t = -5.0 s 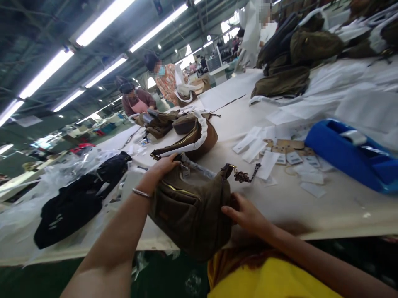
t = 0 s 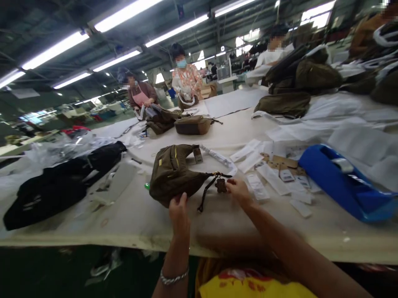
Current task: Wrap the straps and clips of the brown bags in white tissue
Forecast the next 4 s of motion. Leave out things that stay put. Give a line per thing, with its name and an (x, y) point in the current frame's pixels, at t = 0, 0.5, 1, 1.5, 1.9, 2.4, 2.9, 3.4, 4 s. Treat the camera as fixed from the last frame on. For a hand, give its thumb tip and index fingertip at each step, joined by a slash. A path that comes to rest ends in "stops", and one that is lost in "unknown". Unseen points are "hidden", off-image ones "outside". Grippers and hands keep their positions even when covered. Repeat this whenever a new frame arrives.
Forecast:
olive-brown shoulder bag: (174, 175) (173, 177) (174, 176) (171, 178) (182, 165) (180, 169) (167, 178) (172, 179) (169, 179)
white tissue sheet: hidden hidden hidden outside (386, 158) (375, 144) (325, 120) (241, 219) (232, 220)
left hand: (185, 193)/(184, 193) (198, 193)/(198, 189) (221, 206)/(223, 207) (222, 188)/(221, 189) (229, 189)/(224, 190) (228, 189)/(224, 190) (223, 189)/(220, 185) (218, 194)/(217, 193) (217, 194)/(215, 193)
right hand: (226, 184)/(226, 182) (209, 182)/(212, 189) (217, 193)/(218, 196) (224, 202)/(219, 197) (326, 138)/(327, 131) (336, 152)/(338, 149) (340, 137)/(331, 131) (255, 219)/(252, 207) (238, 207)/(235, 205)

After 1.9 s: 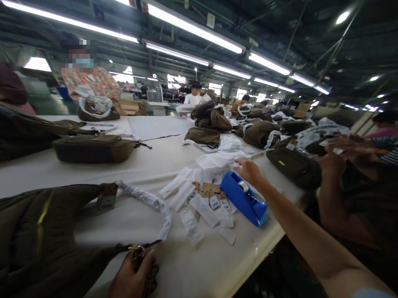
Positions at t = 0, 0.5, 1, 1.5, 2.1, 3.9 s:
olive-brown shoulder bag: (40, 244) (31, 256) outside outside outside outside
white tissue sheet: (259, 180) (252, 169) (234, 157) outside outside outside
left hand: (156, 251)/(149, 253) (154, 249)/(147, 252) (145, 257)/(140, 250) (134, 278)/(133, 274) (131, 279)/(129, 276) outside/(132, 297)
right hand: (235, 168)/(234, 162) (239, 175)/(239, 173) (244, 171)/(239, 166) (192, 290)/(188, 266) (169, 285)/(165, 281) (139, 283)/(132, 287)

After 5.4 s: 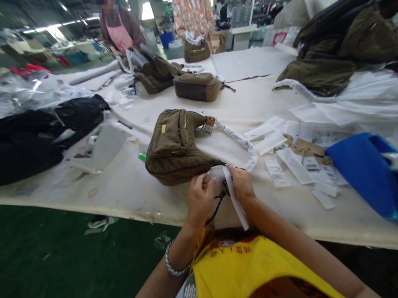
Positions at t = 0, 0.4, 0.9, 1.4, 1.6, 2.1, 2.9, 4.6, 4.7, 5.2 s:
olive-brown shoulder bag: (174, 151) (176, 150) (179, 149) (180, 149) (182, 149) (186, 148) (189, 148) (187, 147) (187, 148) (191, 149)
white tissue sheet: (229, 189) (229, 193) (224, 195) (230, 202) (233, 208) (235, 217) (235, 193) (226, 189) stops
left hand: (216, 180)/(211, 175) (229, 174)/(225, 179) (222, 173)/(219, 181) (227, 173)/(226, 177) (229, 174)/(228, 176) (235, 175)/(233, 172) (234, 170)/(237, 174) (235, 180)/(233, 180) stops
right hand: (230, 166)/(230, 177) (232, 165)/(229, 176) (229, 169)/(232, 180) (232, 168)/(233, 180) (231, 168)/(232, 180) (235, 168)/(235, 180) (236, 167)/(233, 178) outside outside outside

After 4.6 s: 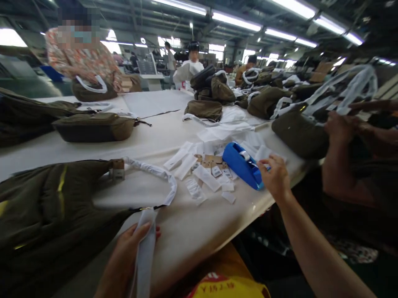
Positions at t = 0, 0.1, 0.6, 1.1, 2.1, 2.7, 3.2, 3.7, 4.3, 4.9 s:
olive-brown shoulder bag: (53, 223) (56, 224) (67, 222) (35, 239) (22, 242) (8, 247) (14, 246) (14, 247) (11, 251) (15, 250)
white tissue sheet: (144, 244) (145, 246) (144, 248) (145, 250) (148, 251) (133, 267) (143, 262) (148, 256) (142, 259) (145, 260)
strip of clear tape: hidden hidden (264, 166) (274, 179) hidden hidden hidden hidden hidden hidden
left hand: (153, 224)/(153, 225) (154, 224)/(154, 224) (153, 225)/(154, 225) (154, 226)/(154, 225) (149, 226)/(152, 224) (136, 228)/(146, 221) (142, 229)/(151, 218) (131, 236)/(146, 228) (143, 261)/(149, 249) (151, 263)/(152, 250)
right hand: (258, 163)/(258, 162) (263, 161)/(263, 164) (269, 161)/(269, 164) (278, 186)/(277, 189) (149, 218)/(160, 221) (144, 223)/(146, 219) (153, 219)/(151, 217) (147, 224)/(149, 226) (158, 274)/(142, 262) (160, 273)/(151, 266)

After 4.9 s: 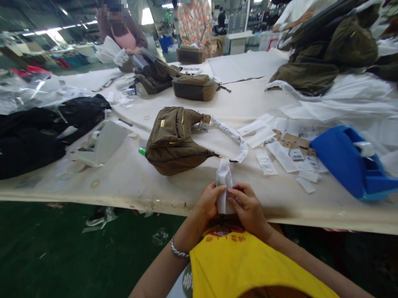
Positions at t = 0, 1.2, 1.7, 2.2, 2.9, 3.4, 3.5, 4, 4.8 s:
strip of clear tape: hidden hidden outside (374, 201) hidden hidden hidden hidden hidden
right hand: (232, 198)/(227, 190) outside/(396, 179) outside (374, 205)/(370, 202) (223, 178)/(228, 184) (223, 177)/(230, 180) (224, 178)/(232, 177) (230, 173)/(231, 182) (236, 199)/(235, 204)

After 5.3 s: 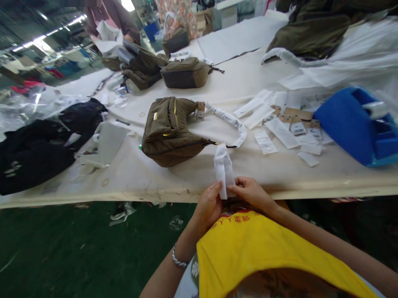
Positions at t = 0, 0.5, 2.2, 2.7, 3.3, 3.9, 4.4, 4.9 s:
strip of clear tape: hidden hidden outside (387, 169) (312, 198) hidden hidden hidden
right hand: (229, 187)/(232, 190) (229, 193)/(228, 192) outside unknown

